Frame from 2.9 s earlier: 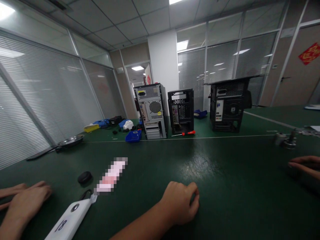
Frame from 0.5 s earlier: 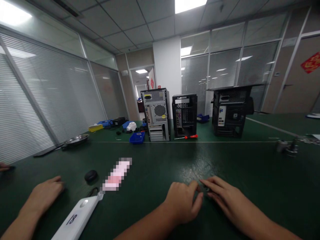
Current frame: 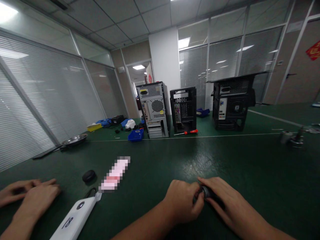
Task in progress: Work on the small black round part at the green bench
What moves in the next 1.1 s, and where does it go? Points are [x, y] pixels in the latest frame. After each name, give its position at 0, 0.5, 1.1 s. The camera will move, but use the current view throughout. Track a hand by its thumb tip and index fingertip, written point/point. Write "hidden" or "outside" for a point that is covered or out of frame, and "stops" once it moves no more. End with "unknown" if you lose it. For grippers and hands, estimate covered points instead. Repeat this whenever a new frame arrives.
small black round part with metal face: [206, 193] [214, 182] hidden
left hand: [202, 197]/[198, 196] [201, 193]/[196, 195] [205, 203]/[200, 198]
right hand: [209, 198]/[199, 180] [216, 188]/[205, 176] [208, 199]/[208, 199]

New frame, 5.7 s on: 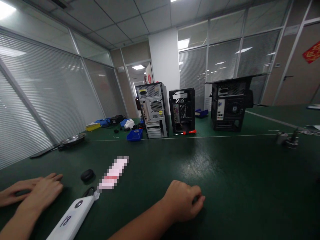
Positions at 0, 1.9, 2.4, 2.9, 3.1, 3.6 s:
small black round part with metal face: hidden hidden hidden [221, 183] [206, 196] [207, 197]

